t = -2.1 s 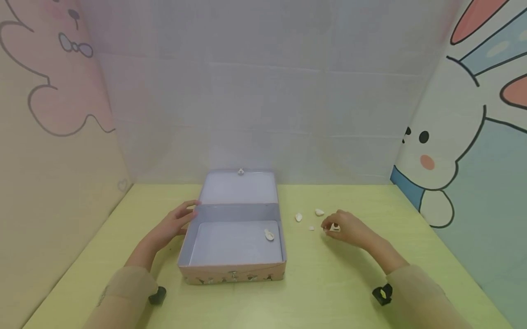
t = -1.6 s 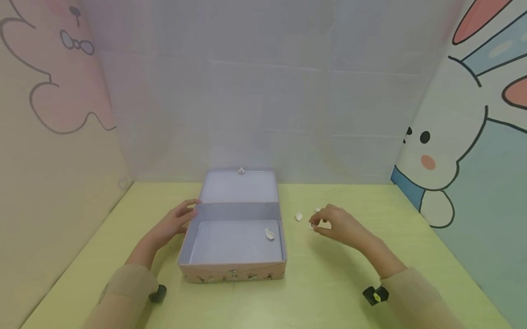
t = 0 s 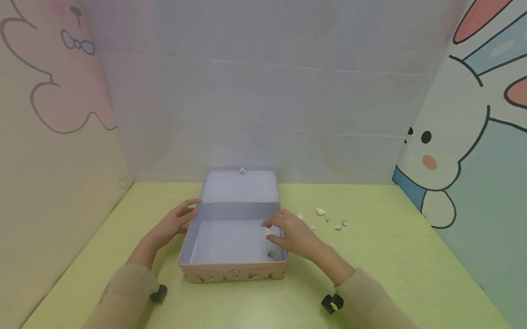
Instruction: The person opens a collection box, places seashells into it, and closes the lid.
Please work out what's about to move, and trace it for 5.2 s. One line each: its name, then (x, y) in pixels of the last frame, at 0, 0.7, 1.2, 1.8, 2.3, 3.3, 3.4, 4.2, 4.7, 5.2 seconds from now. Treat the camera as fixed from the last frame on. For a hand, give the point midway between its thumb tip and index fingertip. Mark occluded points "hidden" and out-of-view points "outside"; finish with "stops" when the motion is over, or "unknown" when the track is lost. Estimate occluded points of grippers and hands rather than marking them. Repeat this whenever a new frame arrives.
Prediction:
tiny white seashell: (313, 228) (313, 228) (313, 228) (313, 228) (312, 228) (311, 229) (311, 229) (299, 223) (281, 226) (270, 229)
right hand: (264, 232) (289, 215) (302, 217) (309, 225) (309, 229) (311, 229) (311, 229) (298, 223) (280, 227) (271, 231)

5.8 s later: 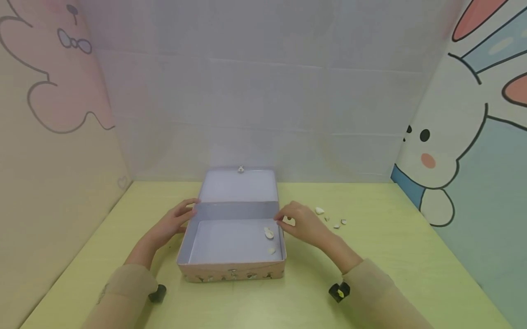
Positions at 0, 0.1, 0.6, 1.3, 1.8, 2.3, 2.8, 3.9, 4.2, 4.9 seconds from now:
white oval seashell: hidden hidden hidden (298, 215) (297, 215) (298, 216) (299, 214) (292, 212) (282, 218) (264, 232)
right hand: (276, 222) (277, 219) (288, 210) (295, 213) (295, 216) (296, 217) (295, 215) (286, 215) (277, 222) (259, 234)

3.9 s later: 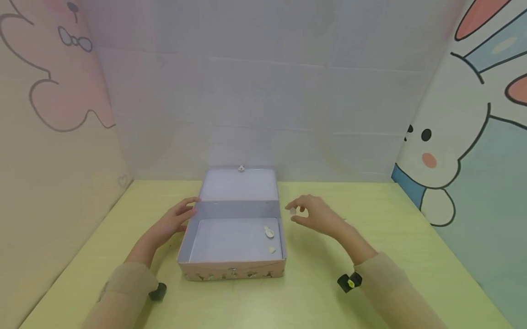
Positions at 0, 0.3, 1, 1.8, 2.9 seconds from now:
white oval seashell: (293, 211) (283, 217) (265, 231) (260, 240) (260, 240)
right hand: (287, 215) (278, 221) (260, 233) (264, 228) (320, 213)

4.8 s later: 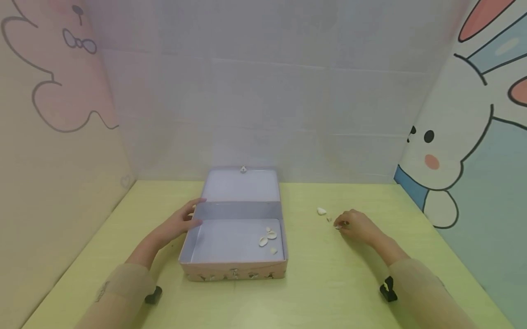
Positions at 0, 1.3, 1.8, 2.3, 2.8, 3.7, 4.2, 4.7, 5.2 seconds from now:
small dark-edged seashell: (338, 227) (313, 216) (296, 218) (279, 226) (264, 235) (260, 246) stops
right hand: (336, 227) (311, 217) (295, 221) (276, 229) (262, 238) (273, 228) (300, 216) (326, 212) (340, 214)

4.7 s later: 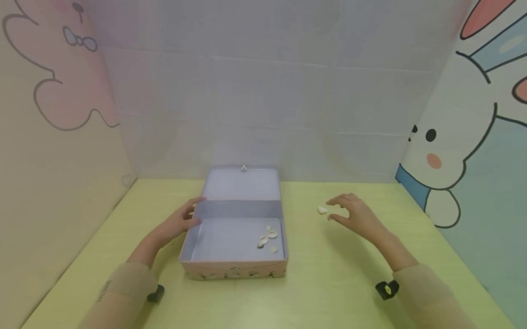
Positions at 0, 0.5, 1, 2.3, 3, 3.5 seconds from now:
small gray-white seashell: (347, 222) (347, 222) (347, 222) (345, 222) (336, 216) (323, 211)
right hand: (327, 211) (341, 213) (344, 217) (343, 222) (334, 216) (321, 211)

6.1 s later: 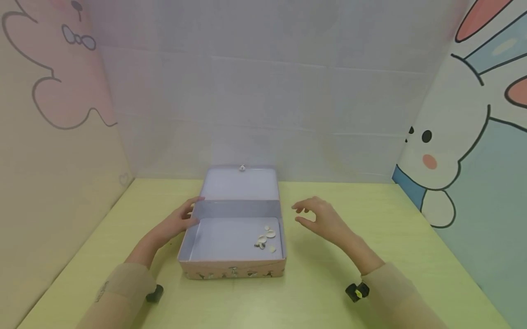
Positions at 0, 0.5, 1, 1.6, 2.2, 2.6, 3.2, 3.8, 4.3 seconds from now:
tiny beige seashell: (327, 218) (327, 218) (327, 218) (326, 217) (325, 217) (327, 218) (330, 221) (324, 220) (313, 217)
right hand: (293, 214) (311, 214) (321, 217) (324, 217) (325, 219) (327, 219) (331, 222) (323, 220) (312, 219)

